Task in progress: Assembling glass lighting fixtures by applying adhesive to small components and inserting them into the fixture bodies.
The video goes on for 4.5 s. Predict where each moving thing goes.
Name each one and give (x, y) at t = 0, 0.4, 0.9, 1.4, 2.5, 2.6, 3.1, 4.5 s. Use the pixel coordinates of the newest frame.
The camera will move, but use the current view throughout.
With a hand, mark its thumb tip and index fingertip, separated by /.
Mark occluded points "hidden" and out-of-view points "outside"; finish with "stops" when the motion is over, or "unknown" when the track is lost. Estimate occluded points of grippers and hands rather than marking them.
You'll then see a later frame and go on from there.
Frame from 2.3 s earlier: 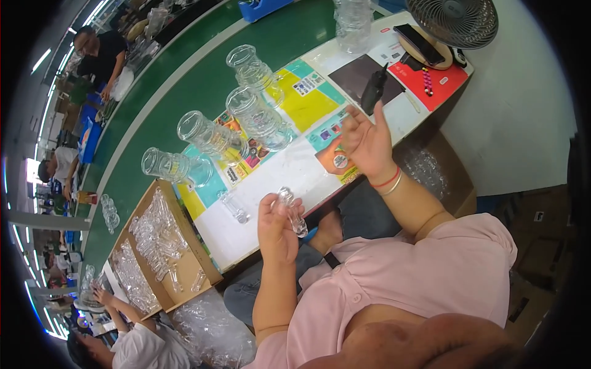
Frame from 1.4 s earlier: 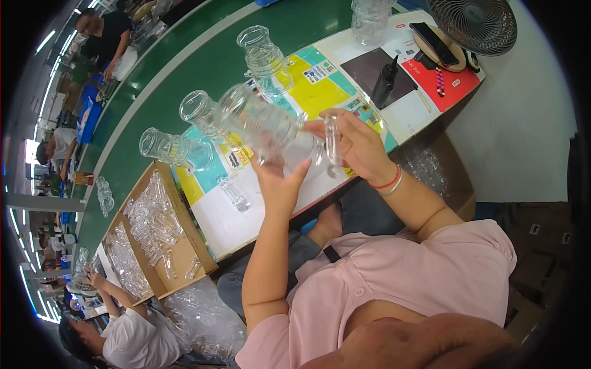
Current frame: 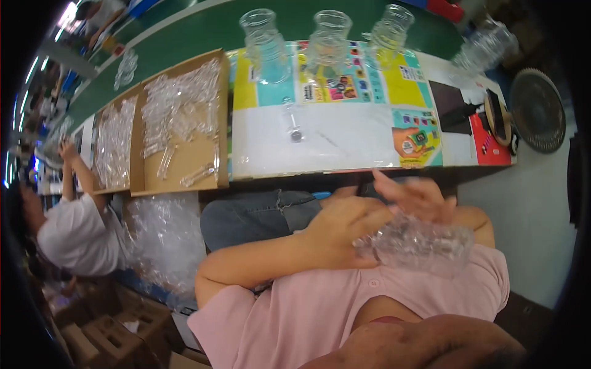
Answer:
large clear glass fixture body: (416, 245) (339, 168) (270, 166) (252, 197) (285, 195) (289, 194) (350, 258) (327, 175)
small clear glass rod piece: hidden (369, 200) (317, 218) (265, 233) (280, 238) (282, 236) hidden (305, 228)
small clear glass rod piece: (293, 121) (293, 121) (293, 121) (289, 113) (340, 186) (338, 188) hidden (371, 194)
left hand: (374, 256)/(389, 208) (358, 228)/(347, 175) (291, 242)/(234, 194) (239, 218)/(243, 185) (276, 223)/(265, 181) (280, 220)/(268, 179) (333, 270)/(332, 219) (292, 183)/(310, 149)
right hand: (453, 199)/(408, 187) (355, 166)/(341, 161) (314, 221)/(304, 162) (287, 116)/(291, 92) (350, 173)/(317, 167) (346, 181)/(316, 170) (400, 226)/(329, 215) (345, 117)/(312, 151)

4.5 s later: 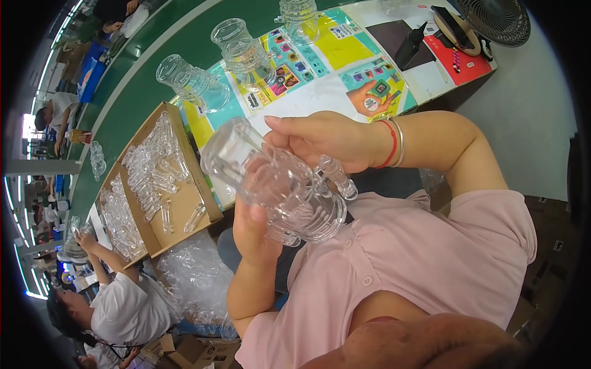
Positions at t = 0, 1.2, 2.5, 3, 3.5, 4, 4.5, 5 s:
large clear glass fixture body: (275, 183) (365, 258) (269, 200) (321, 205) (251, 207) (117, 175) (146, 77) (151, 86)
small clear glass rod piece: (282, 236) hidden (302, 226) hidden hidden hidden (131, 90) (139, 105)
small clear glass rod piece: (337, 177) hidden (314, 141) (297, 138) (313, 171) (206, 99) (164, 73) (163, 83)
left hand: (248, 203)/(264, 160) (382, 288)/(370, 208) (255, 241)/(241, 170) (324, 214)/(283, 189) (230, 198)/(231, 177) (161, 213)/(148, 197) (134, 92)/(137, 94) (161, 131)/(149, 123)
right hand: (272, 119)/(260, 164) (399, 239)/(354, 261) (313, 151)/(301, 135) (313, 156)/(311, 137) (304, 192)/(302, 180) (318, 150)/(312, 132) (322, 144)/(319, 137) (325, 136)/(320, 129)

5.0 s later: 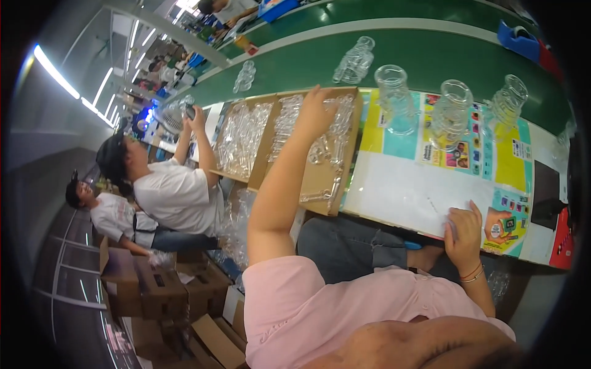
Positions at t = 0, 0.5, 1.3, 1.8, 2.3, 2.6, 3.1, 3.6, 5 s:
small clear glass rod piece: hidden hidden (236, 116) (349, 203) (366, 213) (400, 214) (443, 172) (421, 179) (379, 159)
black glue bottle with nozzle: (547, 209) (547, 209) (547, 209) (547, 209) (547, 209) (547, 209) (547, 209) (547, 204) (502, 201)
left hand: (337, 106)/(330, 90) (252, 139)/(235, 134) (239, 121)/(232, 121) (317, 179)/(340, 180) (355, 200)/(372, 184) (393, 205)/(407, 170) (434, 190)/(438, 150) (406, 189)/(409, 162) (360, 171)/(354, 145)
right hand: (452, 226)/(454, 218) (452, 224)/(452, 217) (452, 220)/(452, 215) (451, 220)/(452, 215) (428, 254)/(425, 251) (468, 258)/(467, 256) (551, 238)/(564, 227) (529, 215)/(546, 188) (520, 194)/(507, 184)

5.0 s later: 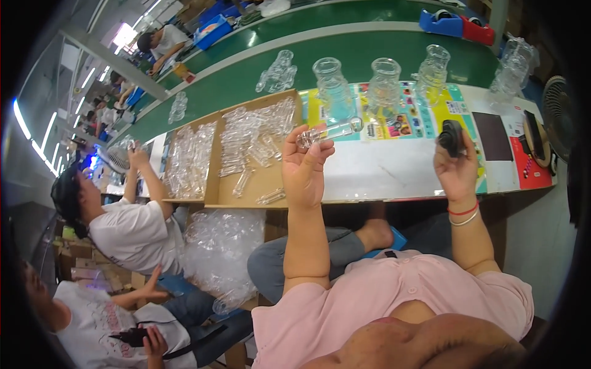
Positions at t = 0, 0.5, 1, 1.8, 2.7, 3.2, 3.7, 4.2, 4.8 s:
small clear glass rod piece: (330, 133) (309, 138) (306, 218) (379, 251) (367, 247) hidden hidden hidden (219, 201)
black glue bottle with nozzle: (451, 138) (449, 148) (457, 153) hidden (443, 139) (460, 164) (438, 138) (431, 157) (404, 152)
left hand: (315, 146)/(305, 127) (297, 152)/(284, 131) (273, 198)/(299, 175) (385, 259)/(381, 249) (376, 255)/(370, 245) (379, 218)/(376, 218) (419, 255)/(416, 251) (405, 228)/(402, 223) (194, 200)/(196, 185)
right hand: (466, 131)/(451, 128) (464, 137)/(449, 135) (466, 140)/(453, 142) unknown

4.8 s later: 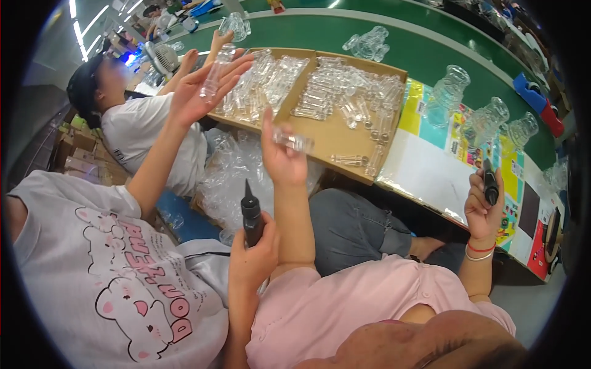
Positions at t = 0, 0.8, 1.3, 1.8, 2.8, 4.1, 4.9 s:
small clear glass rod piece: (292, 141) (318, 142) (351, 153) (357, 152) (390, 122) (307, 118) (403, 259)
black glue bottle with nozzle: (490, 184) (483, 188) (484, 192) (483, 194) (490, 165) (520, 175) (505, 150)
left hand: (264, 128)/(272, 113) (308, 121)/(310, 107) (332, 122)/(344, 122) (358, 136)/(354, 133) (386, 138)/(359, 111) (178, 280)/(176, 266) (399, 253)/(406, 252)
right hand: (498, 171)/(482, 172) (491, 175)/(474, 178) (490, 180)/(476, 182) (490, 182)/(476, 185) (509, 154)/(494, 148) (531, 158)/(511, 154) (510, 137)/(496, 134)

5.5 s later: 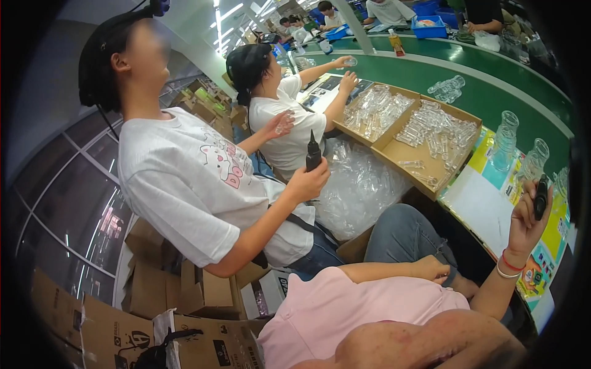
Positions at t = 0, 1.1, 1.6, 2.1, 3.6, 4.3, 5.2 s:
small clear glass rod piece: hidden (461, 143) (462, 149) (469, 162) (462, 146) hidden (424, 137)
black glue bottle with nozzle: (540, 198) (542, 201) (507, 149) (497, 163) (513, 178) (516, 182) (514, 183)
left hand: (444, 278)/(444, 274) (447, 145)/(442, 130) (458, 159)/(450, 141) (464, 172)/(462, 149) (458, 153)/(453, 138) unknown
right hand: (547, 190)/(536, 185) (556, 188)/(538, 186) (529, 138)/(514, 130) (505, 168)/(517, 148) (524, 181)/(530, 159) (530, 186)/(535, 164) (530, 184)/(531, 162)

